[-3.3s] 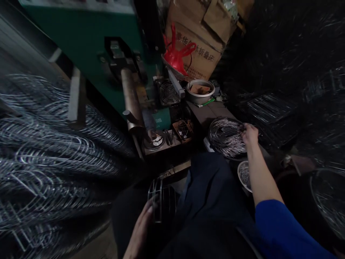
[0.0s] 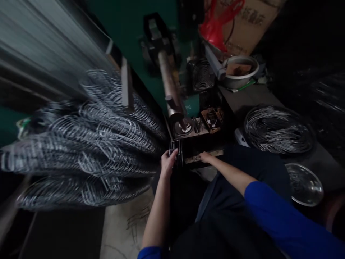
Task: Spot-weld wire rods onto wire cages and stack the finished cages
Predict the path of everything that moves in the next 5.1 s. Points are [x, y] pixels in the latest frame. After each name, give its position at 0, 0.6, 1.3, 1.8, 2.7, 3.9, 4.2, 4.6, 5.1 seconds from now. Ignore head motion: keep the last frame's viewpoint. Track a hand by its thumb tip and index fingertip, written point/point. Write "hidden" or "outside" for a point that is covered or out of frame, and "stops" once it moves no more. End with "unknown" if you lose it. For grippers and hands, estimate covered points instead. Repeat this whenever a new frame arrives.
wire cage: [176, 153] [177, 154] [177, 148] [178, 145] [176, 139] [175, 134] [175, 135] [180, 134] [182, 135]
U-shaped wire rod: hidden [195, 145] [190, 141] [190, 138] [188, 130] [187, 127] [188, 128] hidden hidden
left hand: [177, 149]/[176, 151] [179, 156]/[174, 149] [178, 150]/[173, 142] [177, 147]/[173, 140] [177, 140]/[173, 134] [175, 133]/[172, 130] [174, 134]/[172, 130] [180, 140]/[172, 134] [184, 139]/[177, 135]

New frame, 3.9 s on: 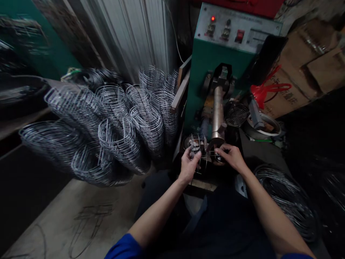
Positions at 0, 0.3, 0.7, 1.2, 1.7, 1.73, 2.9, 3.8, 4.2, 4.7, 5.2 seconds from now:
wire cage: [198, 151] [197, 153] [201, 153] [204, 155] [203, 155] [203, 155] [197, 167] [198, 160] [198, 160] [200, 159] [195, 182]
U-shaped wire rod: hidden hidden hidden hidden hidden hidden [215, 166] [217, 159] [217, 158] [218, 157] [221, 192]
left hand: [201, 151]/[195, 146] [201, 151]/[196, 146] [201, 159]/[193, 150] [206, 161]/[198, 153] [205, 160]/[199, 153] [206, 159]/[199, 153] [198, 172]/[192, 161] [200, 165]/[193, 156] [200, 164]/[194, 155] [201, 162]/[195, 153] [193, 189]/[184, 162]
right hand: [215, 150]/[219, 155] [218, 149]/[220, 154] [252, 173]/[253, 171] [262, 182]/[265, 181] [273, 181]/[274, 181] [279, 182]/[280, 181] [229, 161]/[235, 169] [228, 153]/[236, 162] [227, 152]/[235, 161] [227, 151]/[236, 159] [233, 178]/[229, 178]

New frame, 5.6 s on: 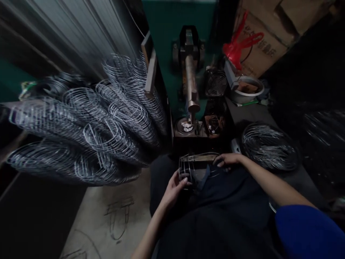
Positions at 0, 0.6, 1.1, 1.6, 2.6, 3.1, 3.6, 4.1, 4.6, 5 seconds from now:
wire cage: [190, 170] [187, 147] [186, 137] [187, 134] [187, 132] [188, 133] [187, 130] [187, 128] [189, 132] [209, 188]
U-shaped wire rod: [209, 158] [208, 140] [203, 132] [203, 129] [204, 126] [204, 127] [201, 125] [202, 123] [206, 124] hidden
left hand: [186, 175]/[182, 165] [182, 152]/[186, 149] [187, 144]/[186, 145] [188, 140]/[187, 141] [188, 136]/[187, 137] [188, 135]/[187, 136] [186, 133]/[185, 133] [186, 129]/[186, 129] [186, 134]/[187, 136] [188, 202]/[189, 204]
right hand: [217, 168]/[214, 165] [221, 137]/[221, 138] [209, 124]/[218, 129] [208, 122]/[218, 125] [208, 119]/[216, 123] [210, 124]/[213, 128] [205, 122]/[210, 126] [205, 119]/[209, 123] [214, 120]/[216, 119] [225, 148]/[222, 148]

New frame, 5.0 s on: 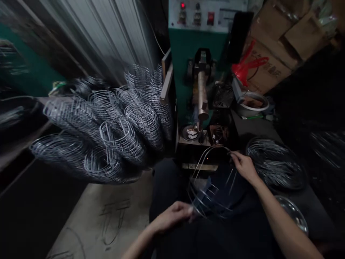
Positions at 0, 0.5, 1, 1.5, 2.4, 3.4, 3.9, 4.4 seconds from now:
wire cage: [211, 194] [210, 199] [207, 185] [204, 175] [206, 173] [218, 173] [201, 162] [197, 159]
left hand: [191, 204]/[191, 208] [200, 163]/[202, 162] [197, 146]/[198, 148] [191, 135]/[192, 138] [191, 133]/[192, 136] [181, 162]/[193, 157] [198, 170]/[192, 165] [196, 169]/[189, 167]
right hand: [229, 156]/[226, 156] [215, 163]/[212, 161] [212, 147]/[211, 147] [206, 135]/[207, 137] [206, 133]/[205, 136] [229, 150]/[223, 149] [285, 198]/[284, 204] [279, 199]/[292, 212]

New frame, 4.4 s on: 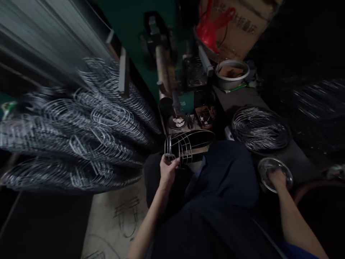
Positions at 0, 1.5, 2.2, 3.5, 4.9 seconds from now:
wire cage: [180, 147] [160, 132] [159, 129] [158, 136] [134, 121]
left hand: [179, 158]/[173, 157] [168, 142]/[158, 143] [167, 138]/[158, 139] [169, 150]/[156, 149] [156, 140]/[135, 141]
right hand: [265, 162]/[276, 170] [177, 124]/[174, 126] [177, 120]/[175, 121] [266, 167]/[264, 166] [184, 126]/[172, 124]

